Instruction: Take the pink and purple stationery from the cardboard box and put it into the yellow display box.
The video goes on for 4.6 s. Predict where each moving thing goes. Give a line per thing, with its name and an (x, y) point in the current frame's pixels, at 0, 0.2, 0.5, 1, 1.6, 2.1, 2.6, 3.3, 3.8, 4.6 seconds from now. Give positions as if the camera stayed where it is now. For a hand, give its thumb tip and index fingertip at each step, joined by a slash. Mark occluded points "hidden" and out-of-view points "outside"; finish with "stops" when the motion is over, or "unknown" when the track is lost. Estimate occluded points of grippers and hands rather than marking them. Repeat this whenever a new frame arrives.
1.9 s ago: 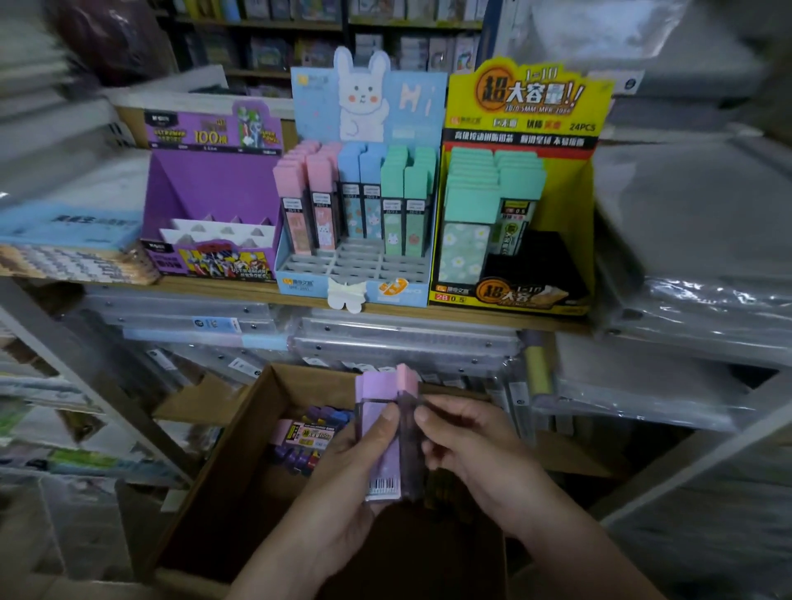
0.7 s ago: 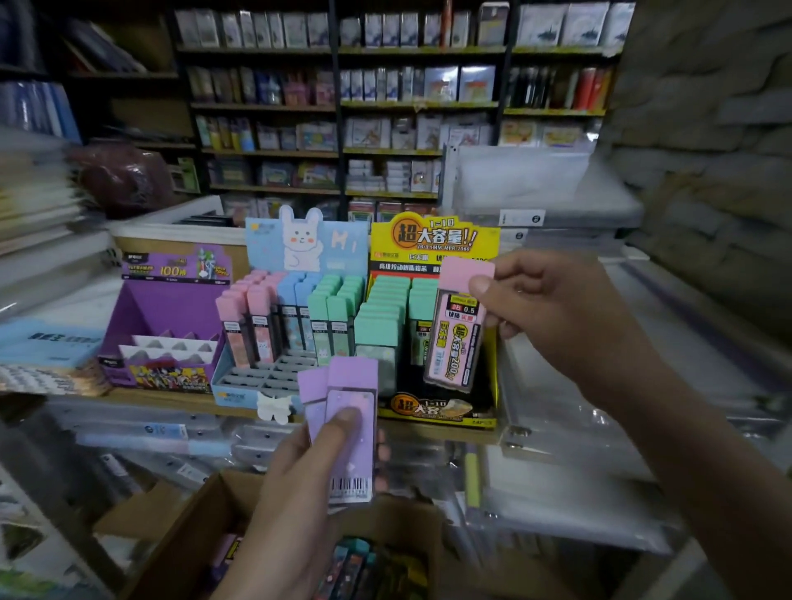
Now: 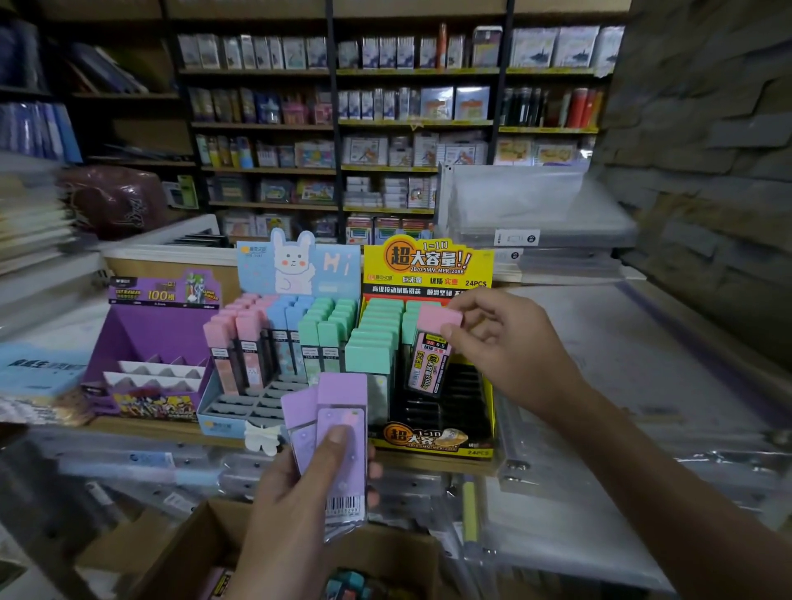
wide pink pencil lead case: (432, 351) (431, 353) (426, 356) (425, 361) stops
purple pencil lead case: (343, 447) (342, 447) (341, 450) (341, 450) (353, 450) (383, 426) (458, 340) (465, 329) (465, 336) (465, 337)
purple pencil lead case: (304, 449) (305, 450) (304, 452) (302, 452) (314, 452) (343, 426) (374, 409) (381, 401) (383, 403) (417, 337)
left hand: (339, 434)/(352, 422) (340, 435)/(355, 424) (338, 436)/(350, 424) (339, 436)/(352, 428) (349, 438)/(362, 425) (383, 416)/(398, 398) (378, 383)/(409, 380) (384, 376)/(396, 357) (383, 379)/(396, 360) (419, 309)/(424, 292)
right hand: (446, 328)/(446, 315) (444, 333)/(443, 321) (440, 338)/(435, 324) (438, 340)/(433, 321) (437, 341)/(427, 327) (439, 320)/(432, 318) (475, 294)/(471, 286) (480, 306)/(477, 299) (477, 310)/(467, 299) (488, 323)/(482, 307)

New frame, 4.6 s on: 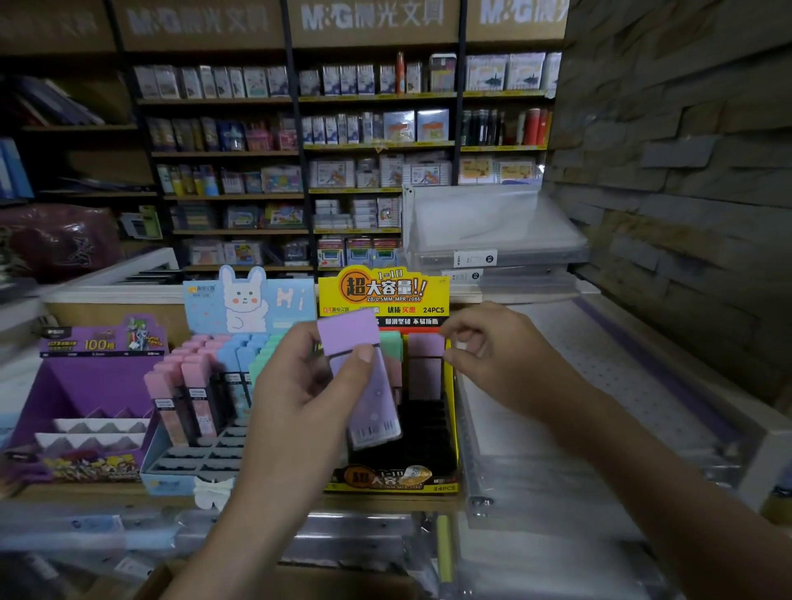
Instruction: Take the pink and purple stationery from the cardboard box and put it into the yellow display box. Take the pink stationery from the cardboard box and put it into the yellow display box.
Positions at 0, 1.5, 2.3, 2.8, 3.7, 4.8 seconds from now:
purple pencil lead case: (361, 380) (430, 360) (428, 360) (429, 367) stops
left hand: (364, 348)/(370, 329) (422, 330)/(434, 327) (416, 326)/(431, 325) (418, 334)/(433, 327) (409, 327)/(423, 325) outside
right hand: (447, 350)/(440, 333) (522, 402)/(530, 409) (520, 401)/(527, 408) (521, 400)/(526, 409) (524, 400)/(527, 407) outside

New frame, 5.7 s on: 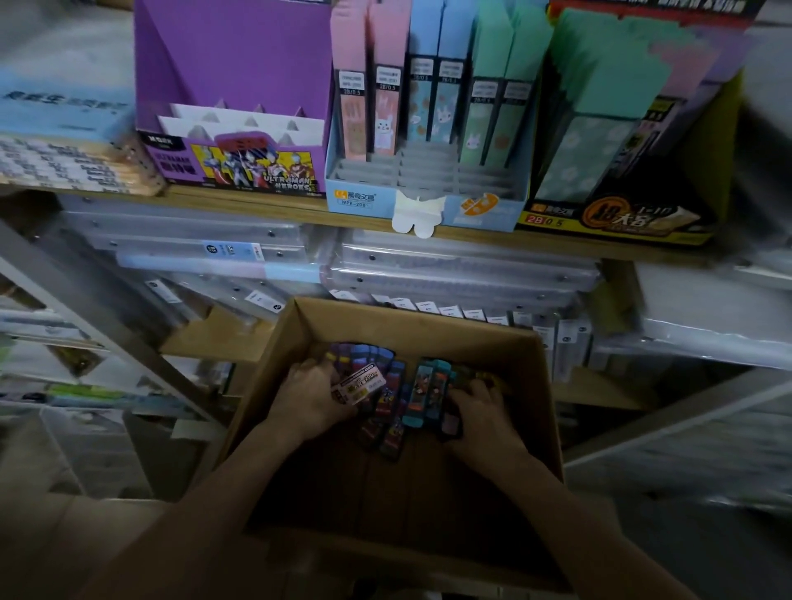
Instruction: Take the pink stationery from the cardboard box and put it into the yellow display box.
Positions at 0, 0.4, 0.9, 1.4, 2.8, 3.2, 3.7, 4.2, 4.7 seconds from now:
wide pink pencil lead case: (358, 386) (356, 385) (369, 369) (375, 348) (273, 242) (269, 237) (323, 180) outside (693, 5)
slim pink pencil lead tube: (450, 422) (459, 407) (472, 384) (489, 354) (395, 77) (388, 81) (386, 89) stops
left hand: (361, 408)/(337, 382) (363, 402)/(343, 385) (377, 380)/(372, 366) (385, 341)/(388, 331) (265, 216)/(282, 198) (263, 215)/(278, 188) (323, 137)/(337, 125) outside outside
right hand: (448, 438)/(444, 387) (446, 416)/(434, 385) (452, 388)/(453, 389) (533, 331)/(515, 322) (422, 4)/outside (415, 18)/(397, 13) (472, 24)/(455, 7) outside outside

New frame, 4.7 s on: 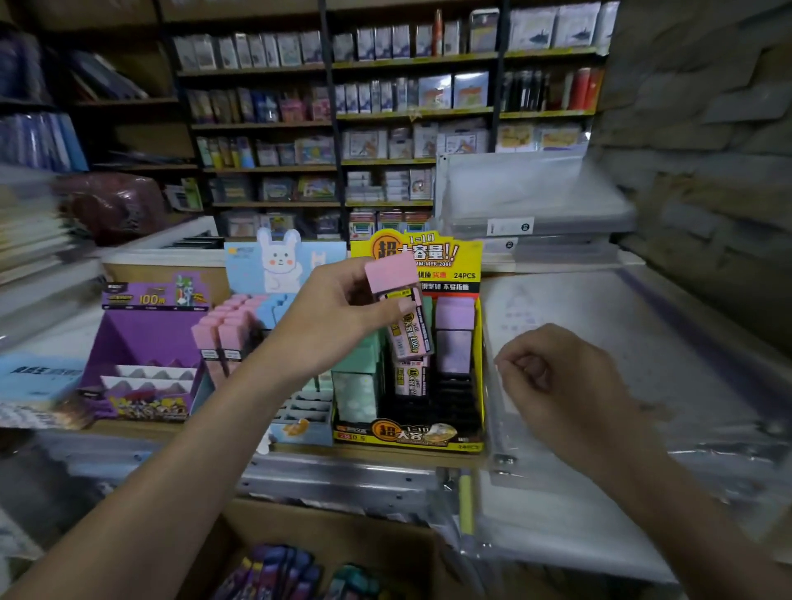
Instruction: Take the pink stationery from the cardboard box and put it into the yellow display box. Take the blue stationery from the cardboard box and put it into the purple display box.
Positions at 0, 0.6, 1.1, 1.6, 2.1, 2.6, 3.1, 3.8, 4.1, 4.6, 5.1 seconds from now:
wide pink pencil lead case: (400, 307) (410, 354) (410, 361) (413, 366) stops
bunch of blue pencil lead cases: (282, 574) (282, 574) (282, 574) (282, 574) (282, 574) (282, 574) (282, 574) outside outside stops
left hand: (407, 305)/(413, 281) (411, 327)/(412, 321) (408, 324)/(414, 321) (415, 340)/(412, 331) (413, 340)/(413, 326) (315, 418)/(319, 417) (229, 567)/(229, 558) (250, 599)/(251, 582) outside/(259, 595) (272, 599)/(272, 593) outside
right hand: (506, 370)/(509, 382) (516, 371)/(515, 382) (517, 374)/(516, 383) (517, 374)/(518, 384) (518, 373)/(520, 385) (465, 391)/(460, 392) (285, 568)/(274, 564) outside outside outside/(301, 595) outside/(280, 598)

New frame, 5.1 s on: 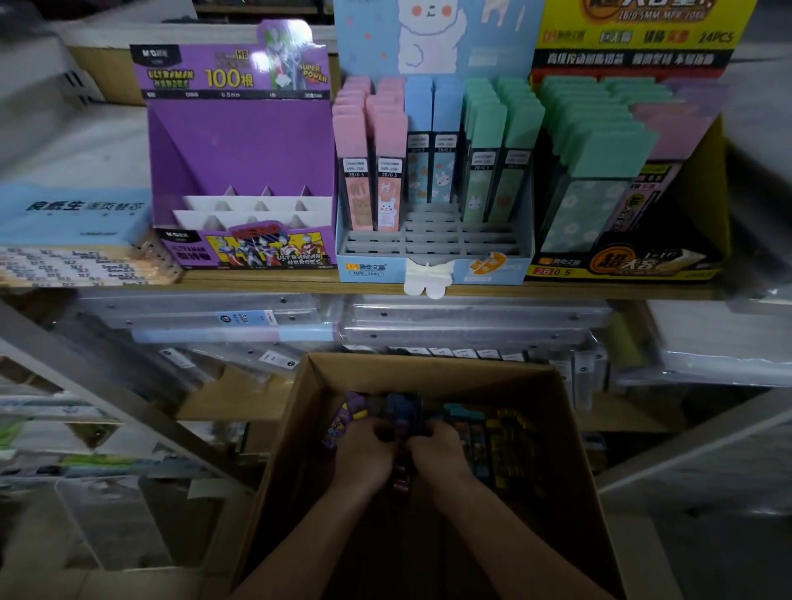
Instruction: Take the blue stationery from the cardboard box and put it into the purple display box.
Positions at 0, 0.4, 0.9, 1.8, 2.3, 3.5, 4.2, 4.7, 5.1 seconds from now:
bunch of blue pencil lead cases: (401, 435) (400, 437) (397, 437) (403, 442) (402, 442) (402, 434) (382, 414) (250, 370) (59, 294)
blue pencil lead case: hidden hidden hidden hidden hidden (430, 433) (440, 419) (189, 353) outside
left hand: (404, 437)/(405, 442) (401, 438)/(401, 444) (399, 435)/(395, 431) (406, 444)/(400, 440) (412, 423)/(412, 411) (417, 419)/(411, 408) (409, 394)/(413, 392) (264, 335)/(293, 328) (51, 272)/(93, 281)
right hand: (409, 449)/(403, 431) (405, 445)/(407, 434) (404, 444)/(408, 429) (411, 448)/(414, 429) (414, 439)/(413, 420) (420, 437)/(403, 423) (423, 416)/(415, 394) (301, 348)/(320, 344) (207, 181)/(225, 179)

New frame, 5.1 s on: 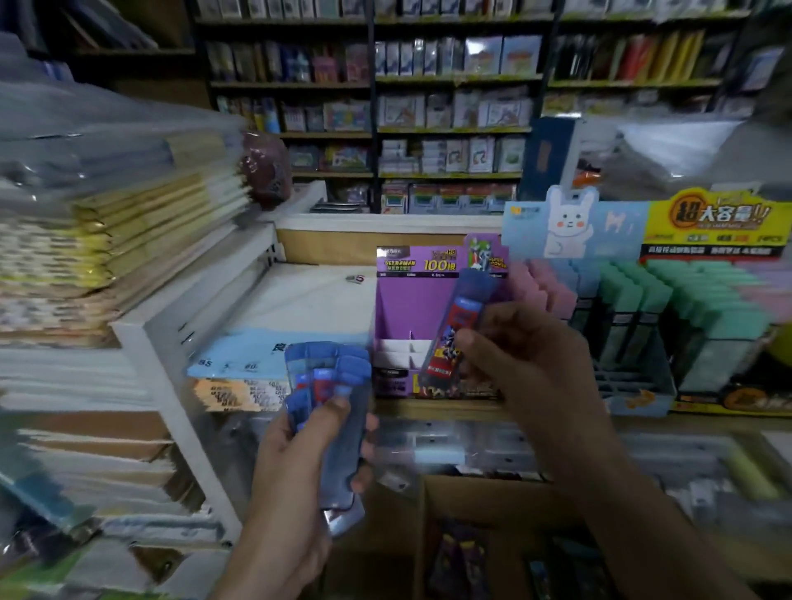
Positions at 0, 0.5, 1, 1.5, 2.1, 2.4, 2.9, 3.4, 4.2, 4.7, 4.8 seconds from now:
bunch of blue pencil lead cases: (330, 418) (309, 388) (309, 373) (303, 373) (348, 379) (332, 381) (307, 372) (293, 363) (289, 355) (306, 356) (316, 357)
blue pencil lead case: (455, 329) (395, 284) (382, 294) (359, 293) (359, 293) (359, 293) (359, 293) (359, 293) hidden hidden hidden
blue pencil lead case: (345, 427) (323, 393) (324, 380) (318, 376) (362, 392) (374, 378) (366, 357) (407, 276) (391, 310) (386, 306) (386, 306)
left hand: (354, 404)/(368, 410) (324, 363)/(330, 355) (327, 349)/(338, 345) (312, 336)/(338, 333) (355, 356)/(373, 342) (350, 357)/(367, 347) (347, 355)/(347, 348) (309, 329)/(326, 336) (300, 319)/(324, 333) (311, 315)/(339, 328) (321, 315)/(351, 330)
right hand: (460, 340)/(472, 339) (419, 295)/(417, 293) (398, 309)/(423, 328) (401, 300)/(408, 315) (350, 333)/(390, 380) (378, 313)/(379, 358) (371, 336)/(378, 361) (420, 275)/(419, 276) (389, 311)/(418, 328) (395, 298)/(402, 321) (382, 306)/(389, 340)

